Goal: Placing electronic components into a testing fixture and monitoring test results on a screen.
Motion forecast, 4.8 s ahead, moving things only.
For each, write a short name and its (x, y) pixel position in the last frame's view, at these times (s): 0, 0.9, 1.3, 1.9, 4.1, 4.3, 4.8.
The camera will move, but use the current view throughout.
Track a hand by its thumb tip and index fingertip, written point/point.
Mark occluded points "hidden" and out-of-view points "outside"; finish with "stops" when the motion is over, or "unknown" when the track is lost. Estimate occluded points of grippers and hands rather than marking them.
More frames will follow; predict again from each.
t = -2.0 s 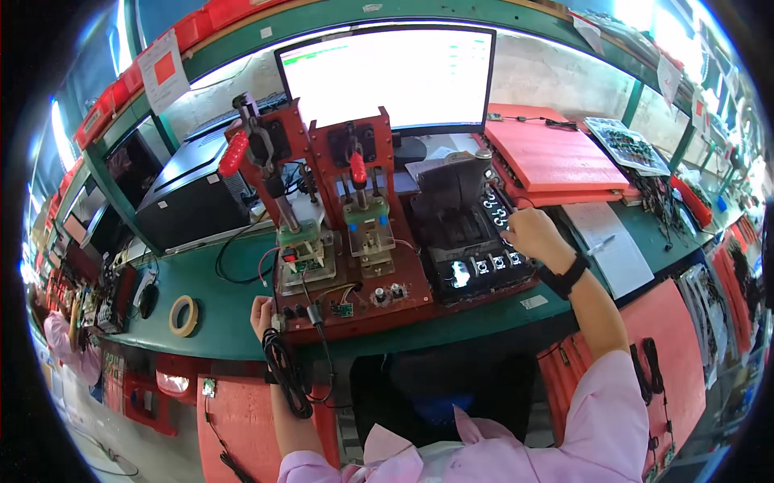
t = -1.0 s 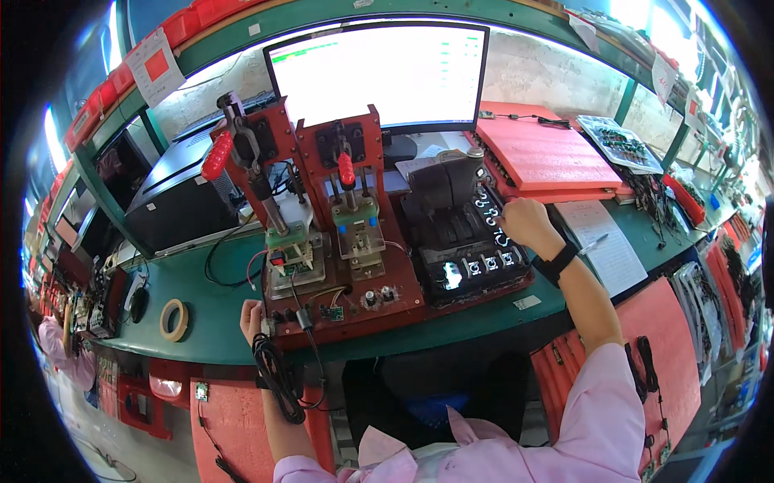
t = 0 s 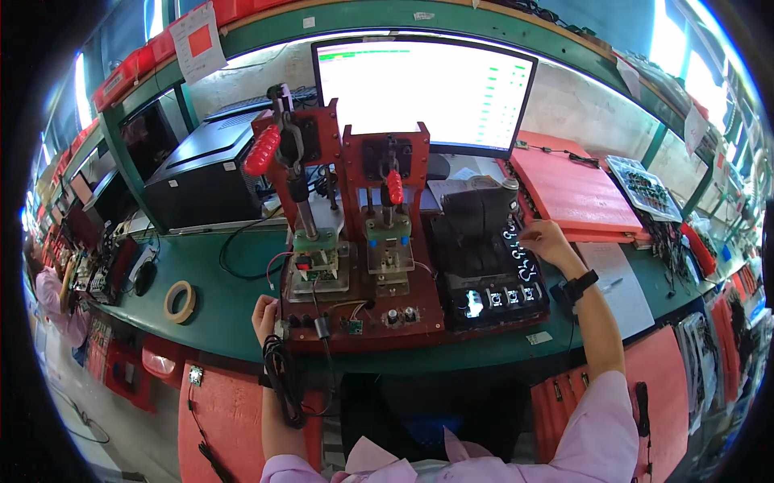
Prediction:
black throttle lever handle: (474, 209) (474, 209) (474, 209) (464, 233) (497, 221) (497, 221) (473, 210)
right hand: (521, 246)/(520, 241) (513, 224)/(510, 221) (483, 187)/(486, 176) (461, 266)/(479, 224) unknown

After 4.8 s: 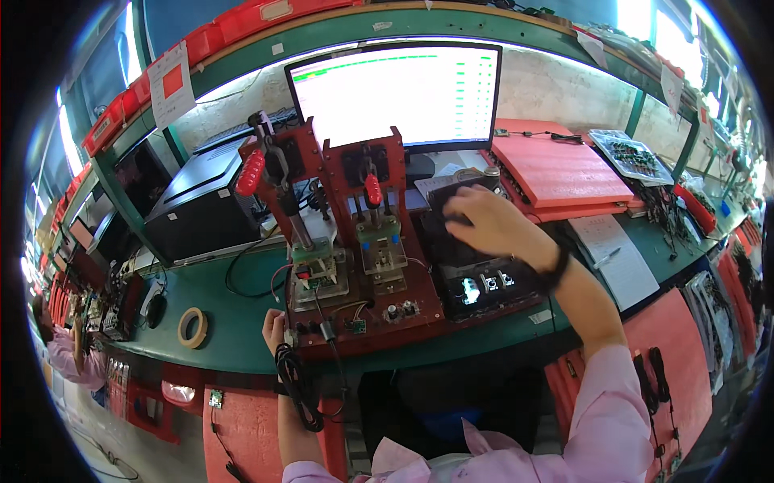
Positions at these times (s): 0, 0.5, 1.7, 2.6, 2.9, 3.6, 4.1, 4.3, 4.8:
right hand: (451, 227)/(453, 213) (421, 192)/(437, 197) (414, 198)/(429, 193) (417, 192)/(433, 195) (420, 191)/(433, 194) (497, 213)/(500, 211) (572, 277)/(582, 256) (568, 277)/(574, 257) (570, 276)/(574, 258)

